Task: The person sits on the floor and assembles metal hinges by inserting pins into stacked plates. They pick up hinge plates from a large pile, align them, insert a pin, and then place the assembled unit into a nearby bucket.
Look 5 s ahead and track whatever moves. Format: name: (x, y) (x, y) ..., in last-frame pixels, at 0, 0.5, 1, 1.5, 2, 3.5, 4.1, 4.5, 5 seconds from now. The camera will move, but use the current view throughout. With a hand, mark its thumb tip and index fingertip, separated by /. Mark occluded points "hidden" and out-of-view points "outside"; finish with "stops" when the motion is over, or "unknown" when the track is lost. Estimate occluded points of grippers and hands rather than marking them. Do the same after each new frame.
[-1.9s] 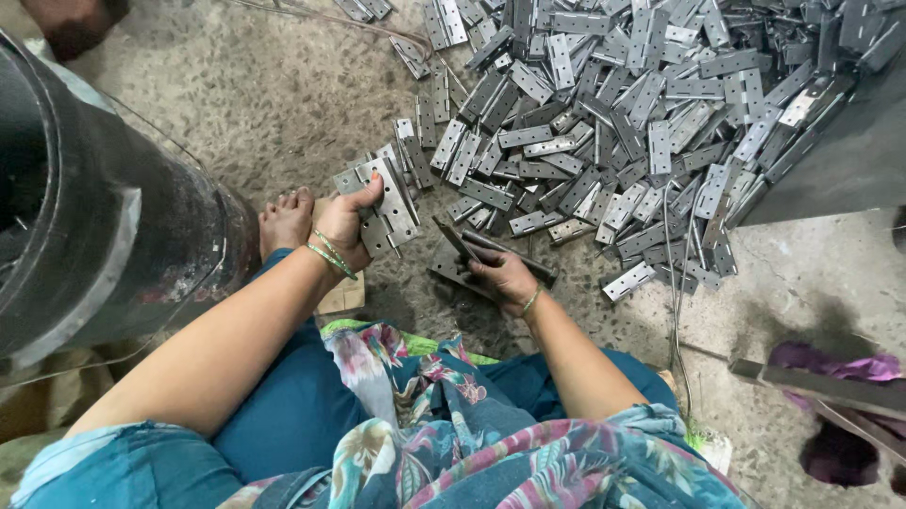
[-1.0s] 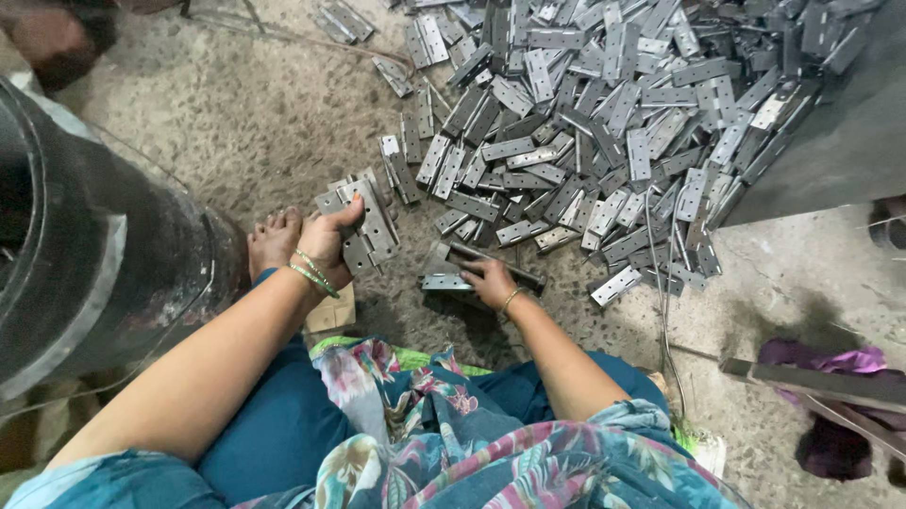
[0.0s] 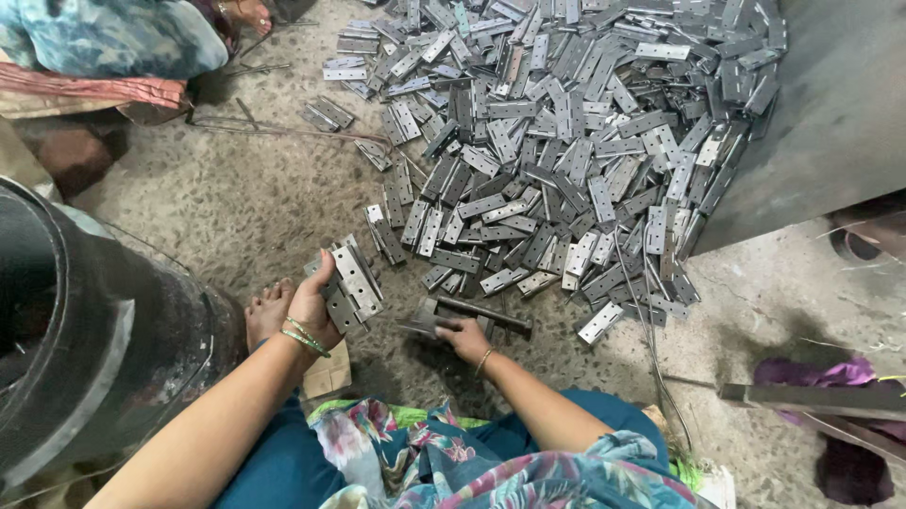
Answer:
steel hinge: (428, 328) (411, 324) (427, 322) (430, 319) (411, 300) hidden hidden hidden hidden
left hand: (323, 252)/(356, 258) (327, 255)/(354, 259) (342, 266)/(348, 261) (347, 279)/(347, 267) (375, 290)/(369, 274) (361, 295)/(360, 281) (359, 300)/(355, 283) stops
right hand: (434, 328)/(433, 322) (433, 324)/(436, 329) (435, 323)/(440, 327) (441, 320)/(447, 331) (433, 316)/(422, 303) (562, 295)/(569, 288) (533, 297)/(521, 279) (536, 292)/(521, 281) (536, 284)/(524, 270)

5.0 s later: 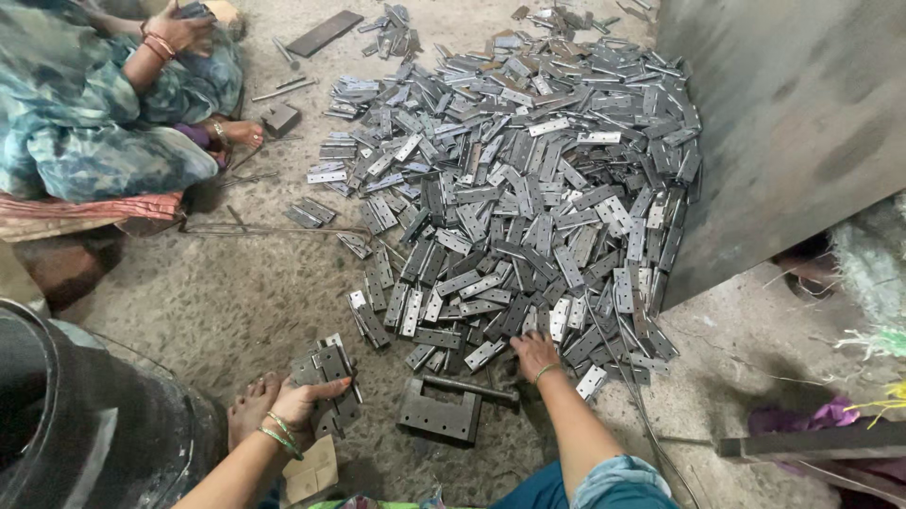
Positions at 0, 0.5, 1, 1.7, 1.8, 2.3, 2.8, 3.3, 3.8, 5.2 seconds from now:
stack of metal hinges: (328, 383) (329, 376) (326, 372) (332, 378) (331, 378) (340, 372) (351, 388) (349, 383) (377, 366) (363, 374)
steel hinge: hidden (481, 352) (413, 390) (428, 407) (426, 404) (411, 367) (398, 402) (389, 389) (391, 373) hidden
left hand: (341, 386)/(341, 372) (348, 375)/(353, 369) (341, 371)/(344, 359) (345, 374)/(342, 360) (344, 375)/(343, 360) (360, 373)/(354, 356) (376, 391)/(366, 365) (361, 387)/(354, 366) (363, 360)/(387, 361) (373, 373)/(388, 372)
right hand: (526, 355)/(513, 341) (488, 342)/(473, 342) (424, 407)/(421, 400) (429, 411)/(431, 408) (428, 412)/(430, 411) (431, 375)/(425, 371) (413, 417)/(408, 402) (420, 399)/(412, 398) (374, 450)/(376, 403) (518, 316)/(521, 314)

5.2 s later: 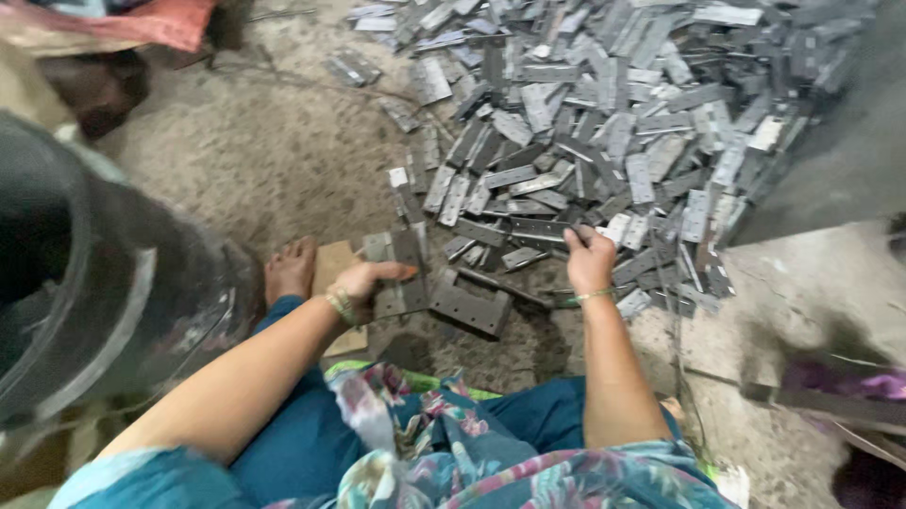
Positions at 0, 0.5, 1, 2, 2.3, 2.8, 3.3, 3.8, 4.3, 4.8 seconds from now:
stack of metal hinges: (395, 270) (366, 269) (362, 268) (360, 260) (349, 271) (386, 271) (352, 262) (357, 254) stops
steel hinge: (539, 230) (395, 276) hidden hidden hidden hidden hidden hidden hidden hidden
steel hinge: hidden (606, 230) (606, 230) (462, 303) (451, 299) (428, 301) hidden hidden hidden hidden
steel hinge: hidden (590, 249) (590, 249) (590, 249) (590, 249) (590, 249) (590, 249) (567, 242) (460, 303) (463, 293)
left hand: (405, 271)/(420, 271) (377, 262)/(393, 265) (368, 272)/(372, 261) (362, 256)/(372, 250) (355, 261)/(367, 254) (397, 276)/(409, 283) (330, 246)/(376, 233) (356, 251)/(369, 232) stops
right hand: (565, 230)/(568, 228) (381, 367)/(370, 330) (585, 252)/(615, 233) (477, 314)/(477, 305) (477, 296)/(477, 288) (400, 351)/(396, 312) (579, 267)/(604, 254) (577, 244)/(570, 241) (471, 310)/(473, 304) (486, 295)/(486, 290)

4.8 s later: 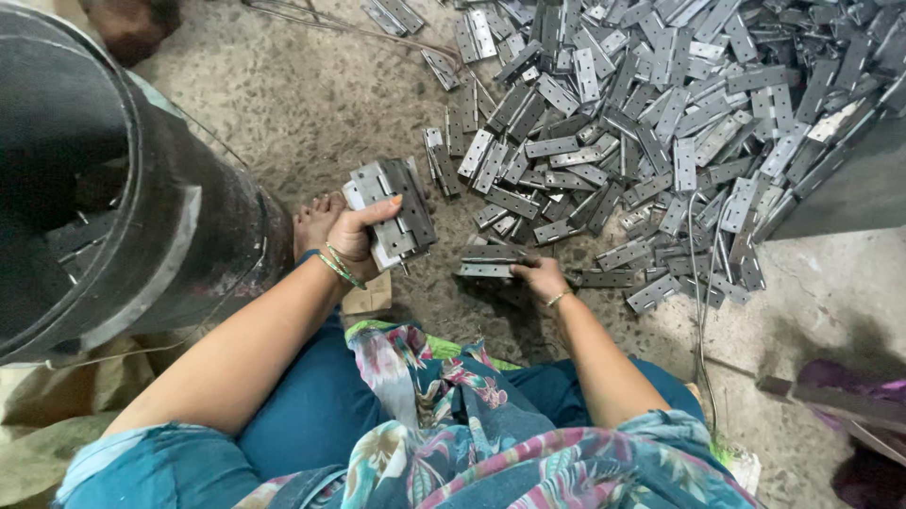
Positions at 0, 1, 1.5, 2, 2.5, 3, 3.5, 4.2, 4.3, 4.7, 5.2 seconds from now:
stack of metal hinges: (389, 212) (413, 222) (394, 217) (394, 217) (388, 220) (387, 223) (384, 223) (384, 220) (383, 219) (388, 223) (389, 224)
steel hinge: hidden hidden hidden (516, 236) (489, 270) (491, 275) (491, 273) (501, 267) (499, 268) (489, 281) (485, 280)
left hand: (397, 208)/(405, 197) (419, 226)/(427, 212) (400, 219)/(400, 193) (402, 215)/(409, 202) (393, 215)/(402, 200) (393, 220)/(401, 204) (390, 219)/(400, 204) (391, 219)/(401, 206) stops
right hand: (510, 269)/(510, 264) (637, 279)/(679, 281) (630, 280)/(651, 289) (531, 258)/(519, 264) (504, 279)/(502, 276) (511, 274)/(511, 273) (515, 267)/(517, 264) (524, 266)/(532, 268) (523, 271)/(529, 273) (511, 288)/(517, 279) (498, 297)/(501, 272)

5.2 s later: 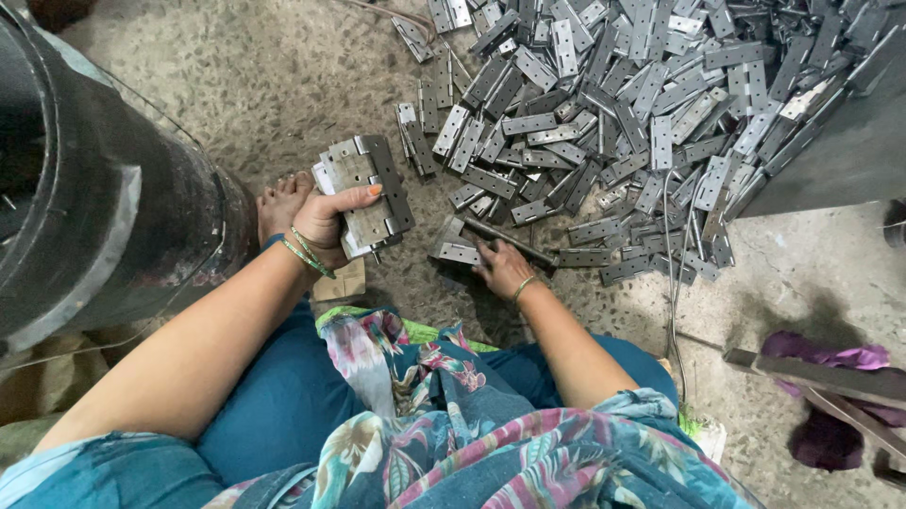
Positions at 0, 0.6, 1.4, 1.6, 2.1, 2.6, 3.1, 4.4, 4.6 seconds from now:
stack of metal hinges: (364, 195) (364, 192) (372, 192) (377, 194) (408, 200) (410, 201) (414, 203) (463, 208) (477, 223)
steel hinge: (463, 253) (452, 243) (476, 229) (482, 179) (452, 214) (445, 206) (454, 210) hidden hidden
left hand: (372, 195)/(381, 181) (372, 186)/(379, 171) (374, 189)/(384, 172) (380, 196)/(393, 179) (429, 207)/(432, 178) (434, 216)/(431, 176) (424, 206)/(431, 173) (479, 230)/(472, 186) (489, 243)/(479, 199)
right hand: (477, 270)/(479, 245) (458, 246)/(456, 243) (465, 230)/(465, 226) (506, 205)/(493, 205) (448, 243)/(459, 213) (457, 242)/(462, 221) (490, 227)/(477, 225) (466, 250)/(486, 185) (471, 259)/(489, 207)

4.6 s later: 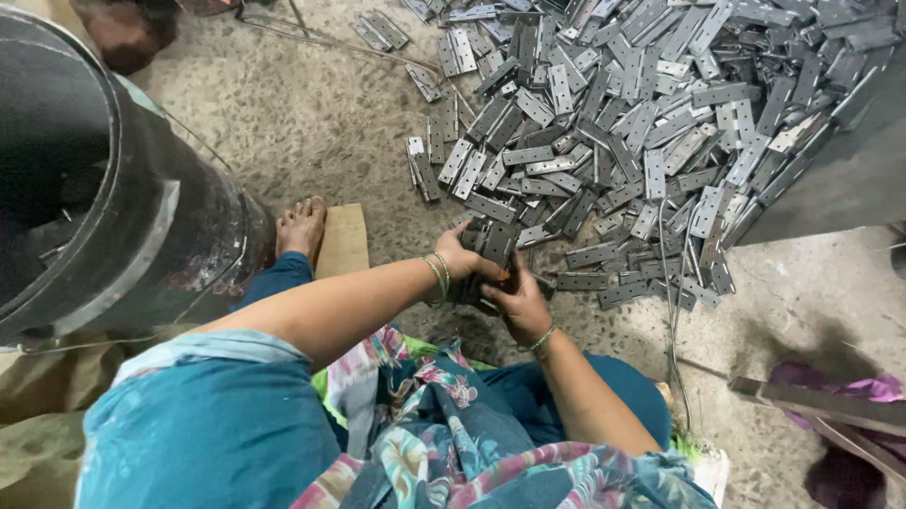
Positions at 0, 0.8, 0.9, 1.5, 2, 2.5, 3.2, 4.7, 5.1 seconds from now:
stack of metal hinges: (488, 257) (462, 261) (465, 267) (469, 273) (469, 269) stops
long steel bolt: (535, 281) (535, 281) (535, 281) (502, 257) (545, 219) (465, 258) (493, 255) (469, 260) (458, 257)
left hand: (500, 276)/(490, 236) (480, 284)/(462, 248) (485, 284)/(465, 247) stops
right hand: (483, 291)/(500, 242) (479, 289)/(485, 253) (482, 290)/(486, 256) (528, 281)/(531, 266) (540, 276)/(540, 277) (492, 292)/(504, 298) (510, 294)/(514, 281) (505, 304)/(508, 297) (499, 300)/(499, 299)

